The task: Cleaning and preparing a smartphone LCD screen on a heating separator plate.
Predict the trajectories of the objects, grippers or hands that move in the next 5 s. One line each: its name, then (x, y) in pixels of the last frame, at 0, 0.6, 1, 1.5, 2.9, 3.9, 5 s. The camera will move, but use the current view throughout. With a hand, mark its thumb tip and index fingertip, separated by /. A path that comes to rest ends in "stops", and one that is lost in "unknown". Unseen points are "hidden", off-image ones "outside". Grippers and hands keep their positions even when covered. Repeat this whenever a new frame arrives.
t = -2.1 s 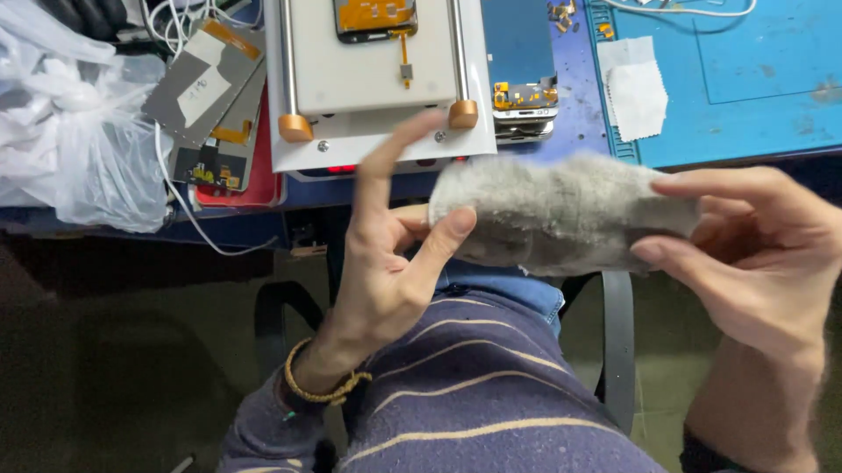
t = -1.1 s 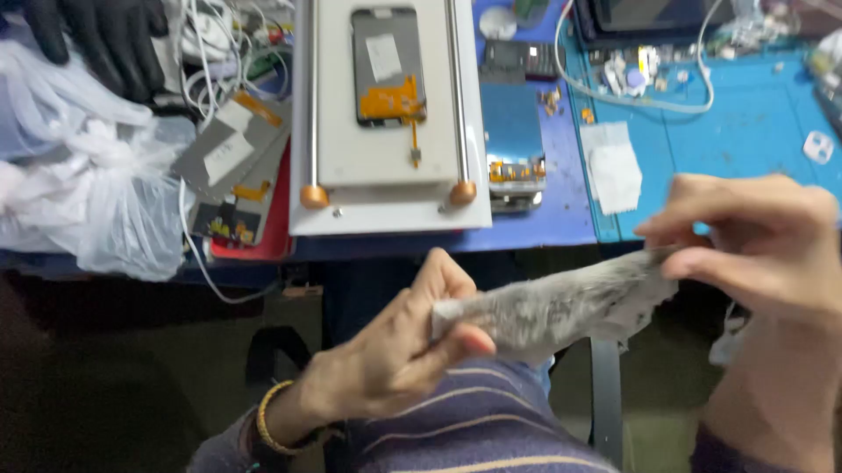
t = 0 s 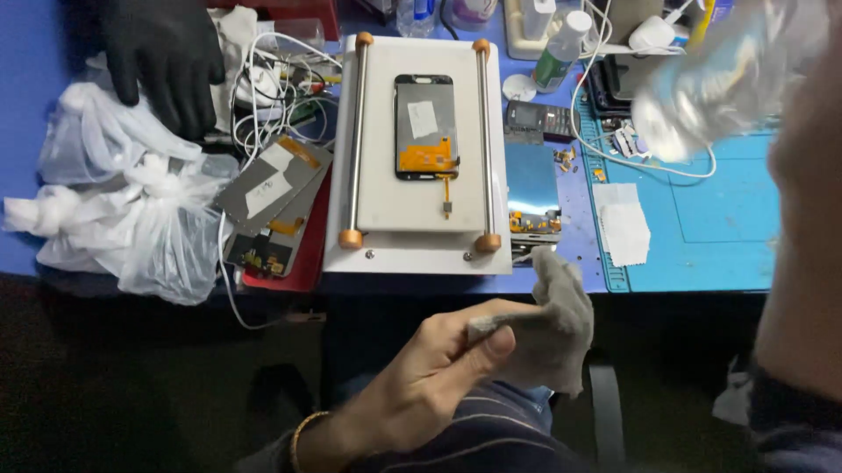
grey cleaning cloth: (546, 328) (606, 377) (601, 348) (513, 338) (474, 272) (514, 269) (514, 131)
clear spray bottle: (704, 81) outside (712, 417) (534, 2) (505, 31) stops
left hand: (510, 328)/(554, 331) (574, 358)/(608, 353) (573, 350)/(597, 341) (488, 337)/(507, 338) (445, 213)/(434, 246) (456, 297)/(451, 273) (474, 200)/(454, 159)
right hand: (779, 189)/(740, 167) outside/(636, 449) (836, 412)/(693, 328) outside (510, 261)/(496, 253) (552, 267)/(540, 256) (522, 139)/(502, 127)

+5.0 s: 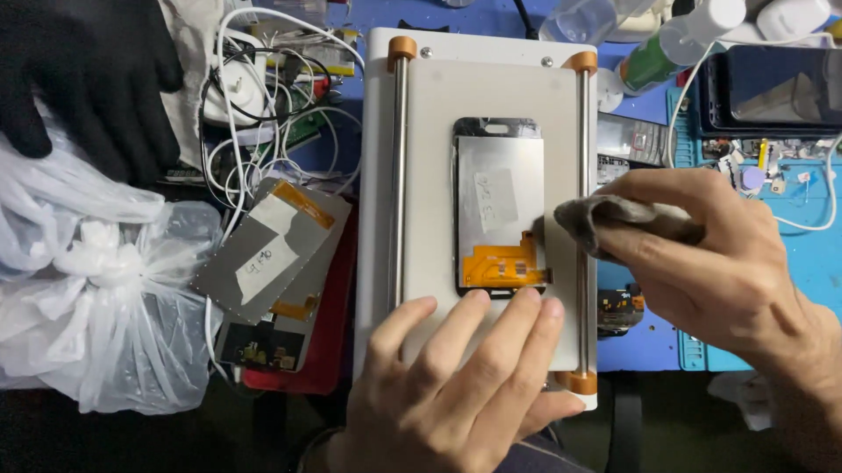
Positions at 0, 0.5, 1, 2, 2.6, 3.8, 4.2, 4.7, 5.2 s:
grey cleaning cloth: (618, 221) (556, 183) (545, 159) (554, 173) (551, 184) (503, 99) (487, 99) (514, 99) (548, 111)
left hand: (582, 393)/(553, 313) (561, 390)/(510, 302) (556, 344)/(499, 247) (560, 374)/(509, 281) (548, 339)/(503, 264) (538, 330)/(503, 270) (538, 328)/(506, 269) (554, 337)/(523, 283) (566, 360)/(531, 287)
right hand: (626, 230)/(604, 218) (580, 207)/(546, 190) (572, 164)/(533, 157) (591, 200)/(547, 178) (582, 187)/(554, 180) (550, 123)/(495, 114) (544, 127)/(476, 110) (580, 126)/(516, 104) (586, 148)/(535, 120)

